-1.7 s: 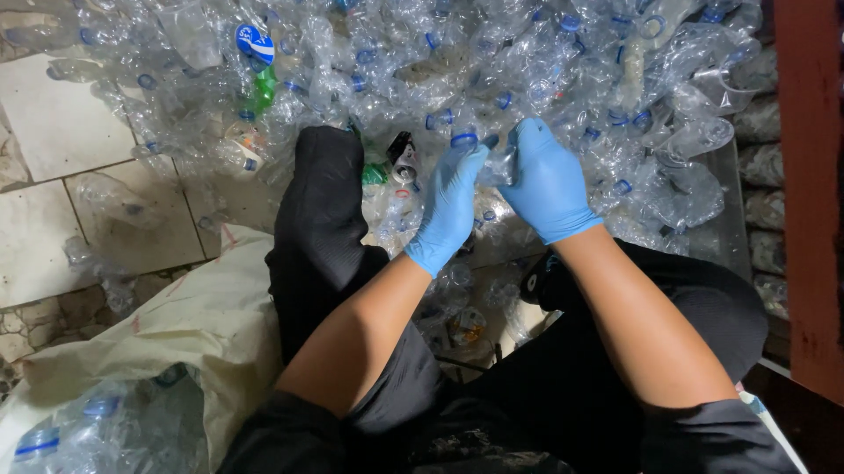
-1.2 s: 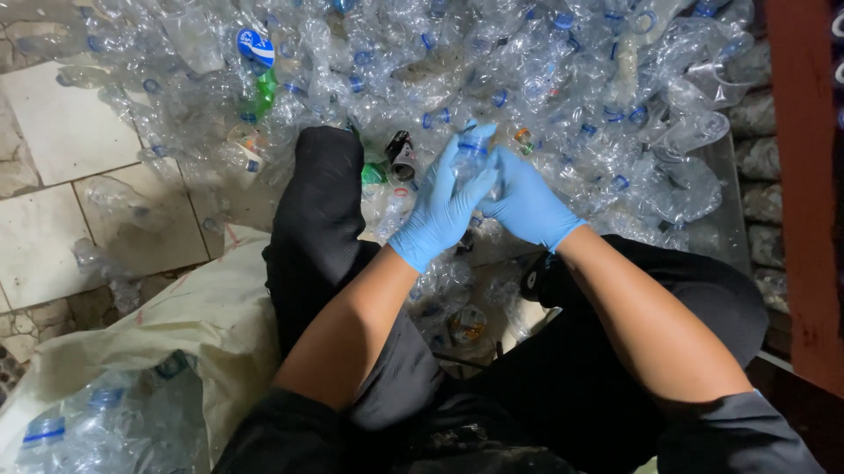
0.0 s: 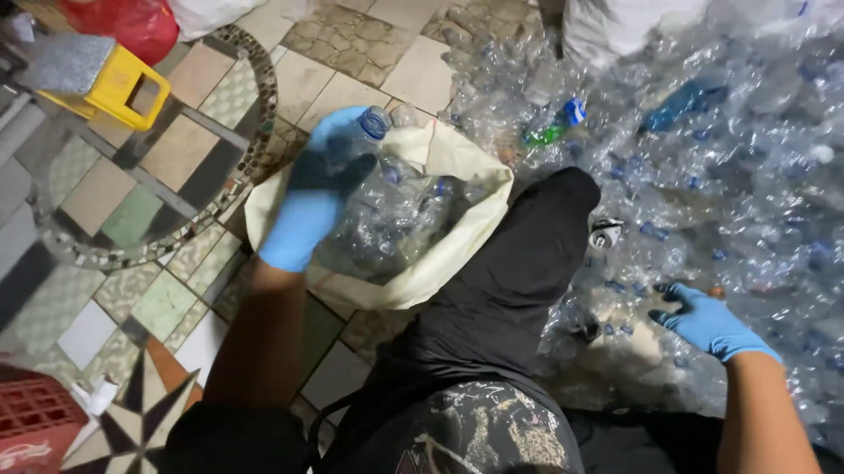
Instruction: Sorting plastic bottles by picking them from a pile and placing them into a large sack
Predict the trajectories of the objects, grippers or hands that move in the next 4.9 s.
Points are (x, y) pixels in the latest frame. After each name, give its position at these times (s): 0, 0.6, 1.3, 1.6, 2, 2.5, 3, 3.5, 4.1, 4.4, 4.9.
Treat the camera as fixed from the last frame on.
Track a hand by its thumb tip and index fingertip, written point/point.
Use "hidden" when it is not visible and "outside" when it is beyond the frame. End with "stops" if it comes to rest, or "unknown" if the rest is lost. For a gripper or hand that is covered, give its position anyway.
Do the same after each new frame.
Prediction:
cream woven sack: (389, 217) (407, 222) (386, 188) (427, 206) (422, 215) (411, 214) (404, 199) (406, 196) (407, 187) (394, 212) (406, 225)
left hand: (378, 160)/(368, 116) (302, 191)/(258, 164) (211, 156)/(199, 166) (281, 206)/(281, 205) (323, 221)/(312, 217) (234, 201)/(237, 209) (221, 197)/(219, 205) (174, 203)/(107, 169) (166, 208)/(126, 170) (187, 223)/(167, 185) (203, 234)/(119, 185)
right hand: (650, 314)/(655, 290) (668, 216)/(664, 200) (522, 117)/(518, 105) (516, 169)/(517, 164) (491, 192)/(496, 175) (522, 115)/(513, 85) (524, 109)/(518, 86) (547, 89)/(527, 65) outside (559, 64)/(519, 32) (559, 98)/(557, 63)

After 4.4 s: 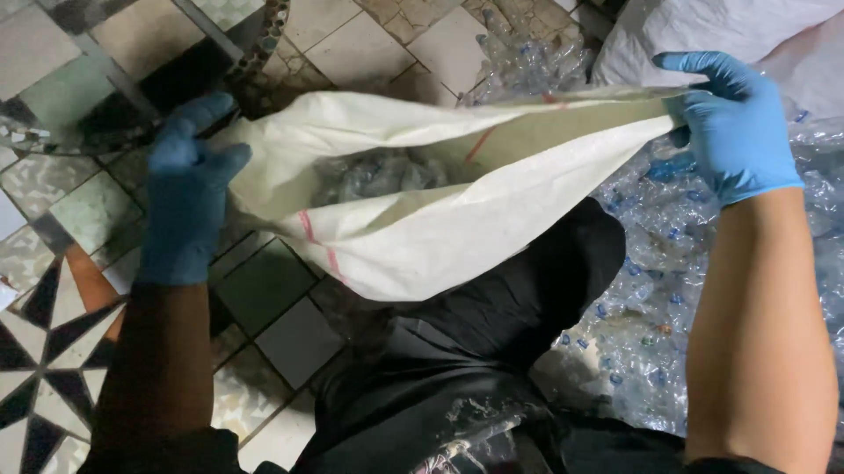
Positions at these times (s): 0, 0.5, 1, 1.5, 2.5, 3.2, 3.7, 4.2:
cream woven sack: (429, 191) (432, 206) (644, 217) stops
clear bottle with blue neck ring: hidden hidden hidden hidden (750, 349) (705, 288) (670, 297) (706, 288)
left hand: (242, 152)/(226, 100) (305, 180)/(223, 95) (654, 375)/(680, 371) (725, 287)/(732, 280) (743, 324)/(746, 282) (731, 262)/(769, 279) (706, 315)/(703, 284) (727, 301)/(746, 272)
right hand: (687, 109)/(657, 64) (681, 142)/(677, 105) (824, 289)/(838, 261) (735, 367)/(751, 367) (770, 354)/(763, 347) (664, 326)/(662, 312) (642, 321)/(643, 330) (704, 317)/(698, 291)

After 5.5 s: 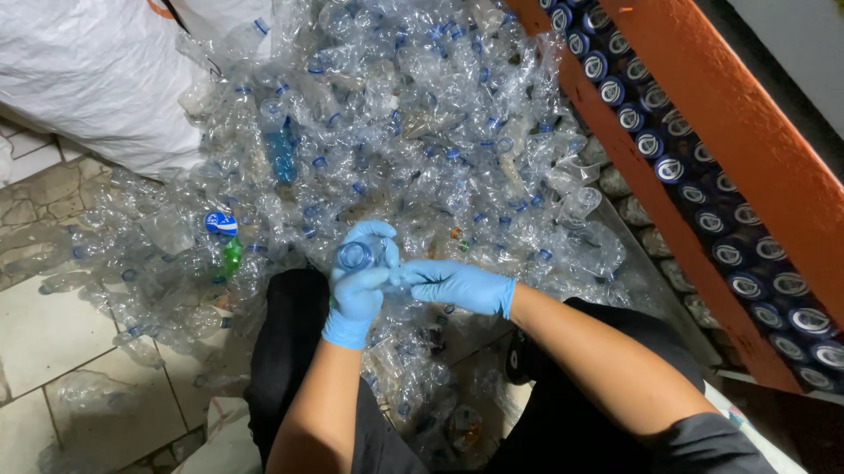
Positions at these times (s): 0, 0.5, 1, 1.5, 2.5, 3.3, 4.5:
clear bottle with blue neck ring: (369, 270) (410, 296) (391, 253) (381, 266) (412, 269) outside hidden
left hand: (386, 272)/(388, 230) (424, 263)/(427, 248) (407, 225)/(395, 218) (373, 238)/(385, 220) (433, 255)/(419, 240) outside outside
right hand: (405, 292)/(387, 271) (428, 335)/(408, 324) (399, 289)/(422, 279) (416, 278)/(411, 275) (422, 270)/(435, 266) (457, 294)/(447, 271) (464, 286)/(459, 268)

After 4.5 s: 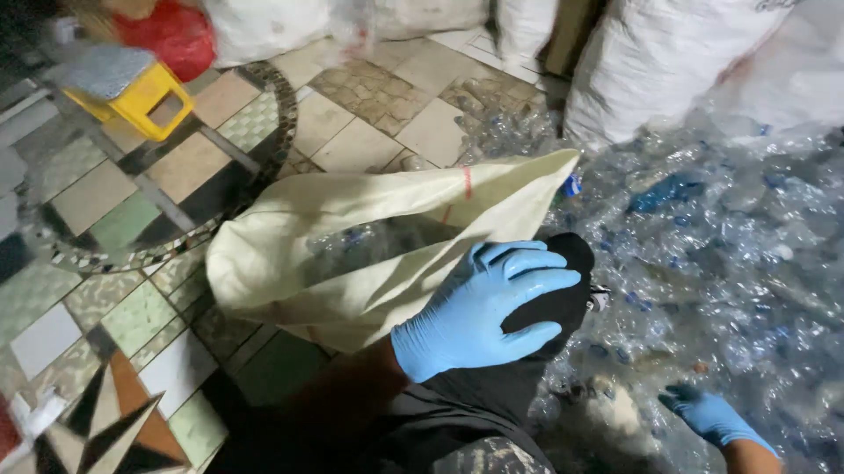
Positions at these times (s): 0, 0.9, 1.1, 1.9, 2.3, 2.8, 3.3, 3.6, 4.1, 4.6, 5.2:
clear bottle with blue neck ring: hidden hidden outside (788, 365) (720, 373) (680, 386) (673, 391) (660, 381) (674, 400) (683, 401) (702, 392)
left hand: (556, 324)/(576, 276) (677, 360)/(670, 349) (693, 365)/(692, 355) (741, 365)/(749, 333) (710, 407)/(707, 382) (666, 414)/(680, 407) (655, 414)/(665, 420) (665, 416)/(653, 387) (679, 413)/(664, 426) (665, 397)/(662, 429) (683, 414)/(688, 400)
right hand: (658, 398)/(665, 388) (831, 437)/outside (841, 395)/outside (827, 365)/(819, 366) (745, 366)/(754, 354) (737, 375)/(728, 351) (690, 362)/(693, 355) (672, 355)/(681, 353) (769, 404)/(712, 354) (799, 385)/(723, 372) (781, 378)/(739, 377)

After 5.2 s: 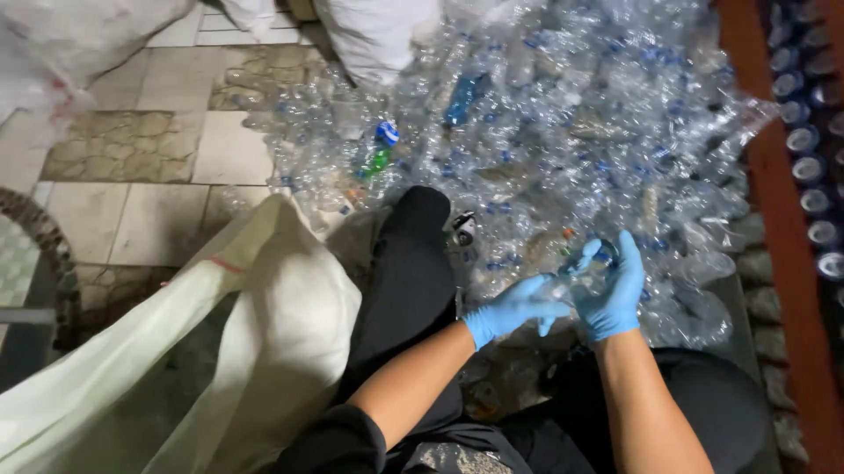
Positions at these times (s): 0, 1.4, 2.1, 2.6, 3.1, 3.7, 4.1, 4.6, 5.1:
clear bottle with blue neck ring: (574, 280) (532, 282) (482, 332) (150, 419) hidden hidden hidden hidden hidden
clear bottle with orange neck ring: (561, 242) (561, 242) (561, 242) (561, 242) (561, 242) (561, 242) (561, 242) (576, 249) (600, 260)
left hand: (569, 313)/(568, 294) (525, 291)/(519, 282) (467, 378)/(445, 317) (148, 450)/(97, 401) outside/(340, 469) (533, 224)/(535, 211) (540, 210)/(539, 197) (540, 200)/(537, 181) (580, 300)/(580, 291)
right hand: (619, 231)/(592, 250) (533, 255)/(557, 258) (542, 246)/(537, 240) (521, 242)/(517, 247) unknown

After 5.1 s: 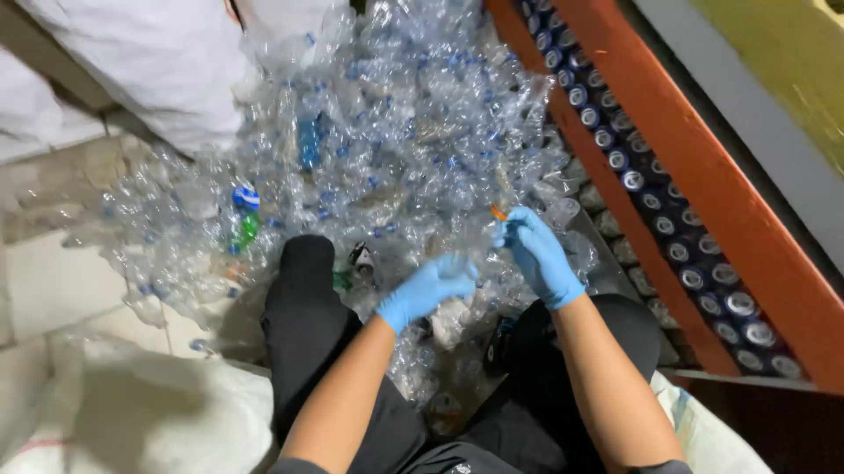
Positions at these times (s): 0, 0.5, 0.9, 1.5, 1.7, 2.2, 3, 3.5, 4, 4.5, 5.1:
clear bottle with orange neck ring: (475, 246) (460, 315) (442, 320) (450, 348) (442, 325) (423, 326) (464, 383) (454, 356) (453, 343) (385, 430) hidden
left hand: (473, 287)/(471, 279) (463, 341)/(461, 347) (450, 345)/(451, 334) (434, 353)/(466, 371) (450, 346)/(446, 355) (433, 342)/(427, 343) (467, 392)/(473, 401) (459, 372)/(459, 366) (468, 343)/(467, 354) outside/(327, 460) outside
right hand: (513, 230)/(498, 217) (460, 285)/(469, 292) (434, 287)/(443, 296) (447, 328)/(446, 328) (434, 297)/(434, 296) (420, 300)/(425, 295) (460, 366)/(455, 356) (432, 329)/(439, 319) (435, 325)/(435, 311) (441, 295)/(431, 288) (443, 327)/(440, 320)

